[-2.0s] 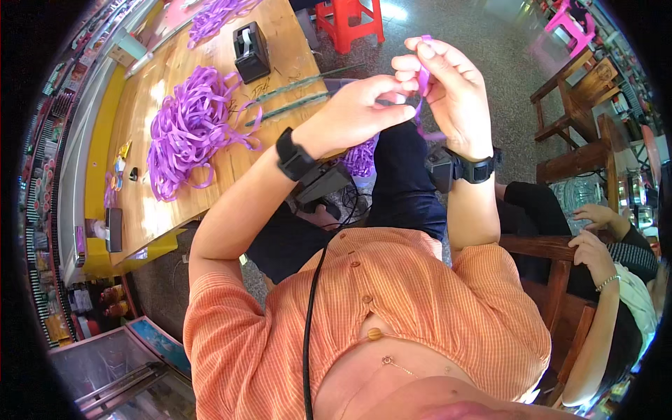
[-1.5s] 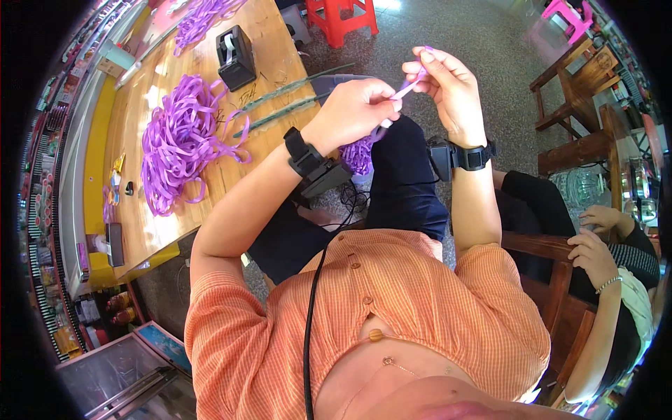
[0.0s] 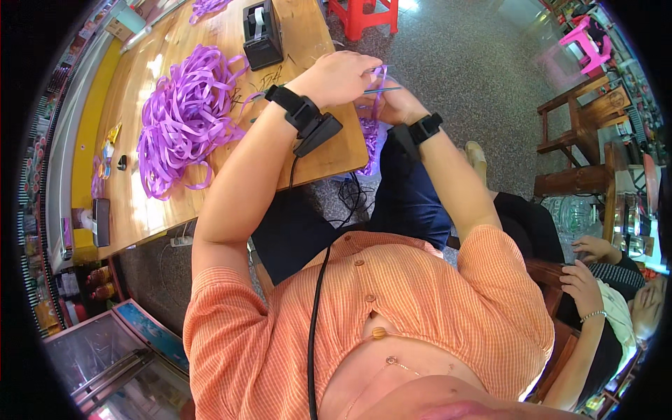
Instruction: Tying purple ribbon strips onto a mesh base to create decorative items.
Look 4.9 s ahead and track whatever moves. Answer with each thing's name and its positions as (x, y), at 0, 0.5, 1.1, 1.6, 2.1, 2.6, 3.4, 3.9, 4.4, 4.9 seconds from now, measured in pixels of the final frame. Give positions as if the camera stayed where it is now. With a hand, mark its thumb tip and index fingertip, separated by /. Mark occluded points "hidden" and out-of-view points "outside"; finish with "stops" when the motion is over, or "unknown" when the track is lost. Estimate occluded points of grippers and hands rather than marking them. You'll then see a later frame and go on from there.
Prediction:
purple ribbon loop: (379, 89) (366, 99) (369, 102) (364, 91) (366, 115) (370, 169) (371, 143) stops
left hand: (373, 76)/(382, 63) (358, 67)/(365, 65) (359, 67)/(365, 63) (362, 68)/(366, 63) (363, 66)/(366, 61) (401, 163)/(404, 154) (380, 197)/(377, 197) (386, 204)/(382, 207) stops
right hand: (369, 75)/(353, 76) (372, 100)/(356, 102) (372, 94)/(363, 96) (359, 95)/(357, 97) (365, 161)/(368, 159) (370, 204)/(371, 210) (377, 211)/(375, 219) (387, 166)/(375, 169) (378, 115)/(369, 118) (366, 94)/(362, 95)

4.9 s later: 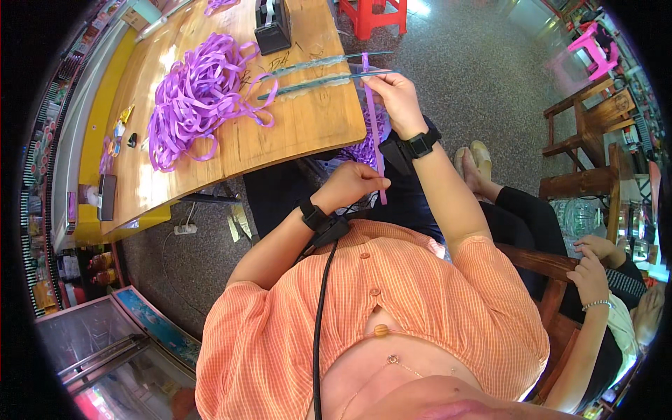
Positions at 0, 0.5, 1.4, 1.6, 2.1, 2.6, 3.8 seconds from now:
purple ribbon loop: (374, 124) (376, 124) (376, 125) (378, 127) (382, 131) (387, 130) (359, 43)
left hand: (386, 184)/(382, 186) (389, 187)/(385, 189) (393, 190)/(388, 198) (393, 193)/(387, 200) (399, 197)/(387, 201) (406, 220)/(397, 215) (356, 43)/(351, 46)
right hand: (366, 79)/(363, 80) (369, 80)/(364, 78) (367, 79)/(365, 73) (369, 79)/(368, 74) (369, 82)/(365, 85) (381, 84)/(374, 85) (341, 23)/(360, 25)

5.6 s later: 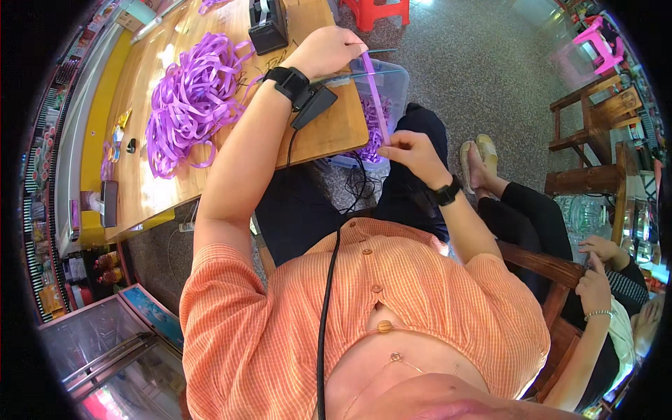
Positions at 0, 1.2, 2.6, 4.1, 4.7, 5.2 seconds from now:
purple ribbon loop: (376, 97) (368, 45) (370, 64) (369, 64) (367, 63) (373, 68)
left hand: (360, 49)/(359, 48) (355, 36)/(352, 38) (362, 48)/(357, 53) (367, 65)/(357, 75) (372, 70)/(369, 88) (375, 77)/(373, 98)
right hand: (383, 147)/(381, 145) (361, 25)/(359, 15) (380, 64)/(370, 53) (373, 82)/(370, 83) (361, 40)/(360, 46) (266, 14)/(275, 18)

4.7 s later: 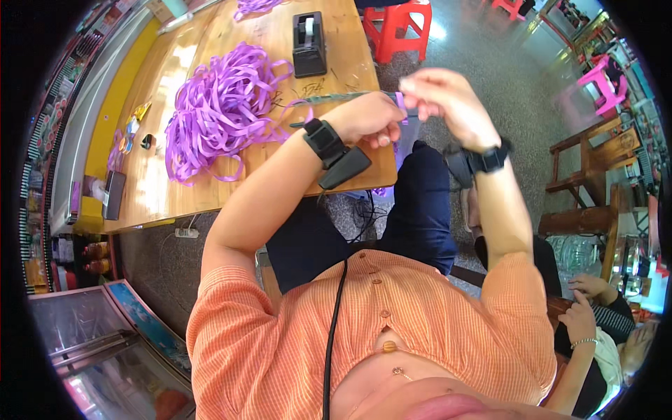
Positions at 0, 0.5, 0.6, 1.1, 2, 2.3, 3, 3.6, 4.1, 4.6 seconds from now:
piece of clear tape: hidden hidden hidden hidden (312, 57) (314, 69) (407, 98) (400, 100) hidden hidden
left hand: (404, 112)/(399, 129) (405, 119)/(401, 138) (407, 119)/(404, 138) (407, 122)/(400, 137) (412, 117)/(408, 137) (417, 116)/(409, 138) (408, 119)/(401, 133) stops
right hand: (405, 85)/(400, 89) (309, 37)/(316, 42) (311, 34)/(317, 40) (308, 19)/(312, 25) (314, 66)/(322, 71) (318, 69)/(327, 75) (410, 98)/(416, 99) (405, 99)/(416, 98) (413, 98)/(401, 104) (429, 96)/(409, 87)

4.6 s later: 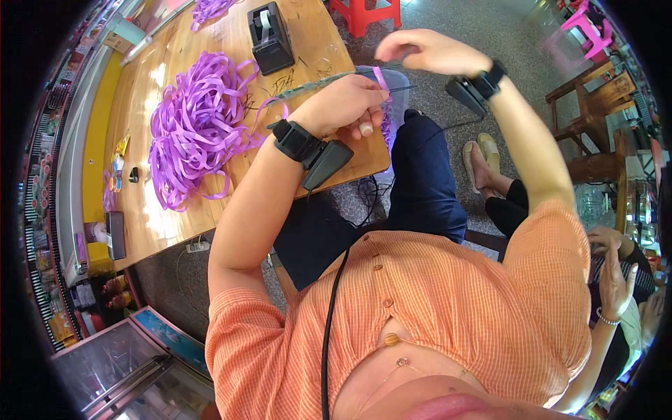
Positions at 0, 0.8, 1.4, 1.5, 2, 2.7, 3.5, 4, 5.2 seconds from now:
left hand: (387, 96)/(383, 110) (383, 96)/(381, 110) (382, 96)/(382, 109) (385, 95)/(383, 107) (385, 95)/(380, 112) (389, 93)/(380, 113) (386, 95)/(379, 112) (385, 89)/(386, 99) (282, 118)/(285, 114)
right hand: (409, 65)/(386, 59) (380, 79)/(361, 83) (393, 64)/(366, 79) (398, 57)/(367, 78) (397, 69)/(391, 85) (392, 73)/(394, 77) (396, 70)/(386, 78) (393, 72)/(384, 77) (325, 121)/(307, 96)

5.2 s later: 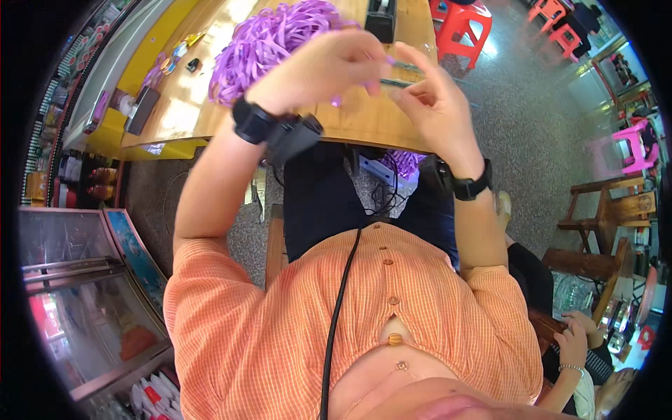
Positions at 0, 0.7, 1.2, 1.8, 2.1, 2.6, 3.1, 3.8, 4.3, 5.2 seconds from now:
purple ribbon loop: (362, 82) (431, 111) (490, 134) (506, 141) (477, 134) (500, 116) (477, 136) (494, 123) (470, 84) (438, 119)
left hand: (383, 66)/(382, 68) (321, 73)/(319, 66) (481, 110)/(481, 95) (461, 87)/(458, 101) (484, 97)/(476, 109) (481, 110)/(476, 114) (489, 120)/(483, 118) (483, 147)/(487, 143) (456, 77)/(457, 75) (450, 84)/(454, 78)
right hand: (409, 90)/(403, 65) (518, 105)/(510, 84) (502, 116)/(505, 102) (558, 174)/(559, 167) (520, 148)/(518, 129) (514, 132)/(506, 127) (489, 133)/(489, 116) (501, 112)/(502, 105) (473, 83)/(472, 78) (418, 153)/(416, 158)

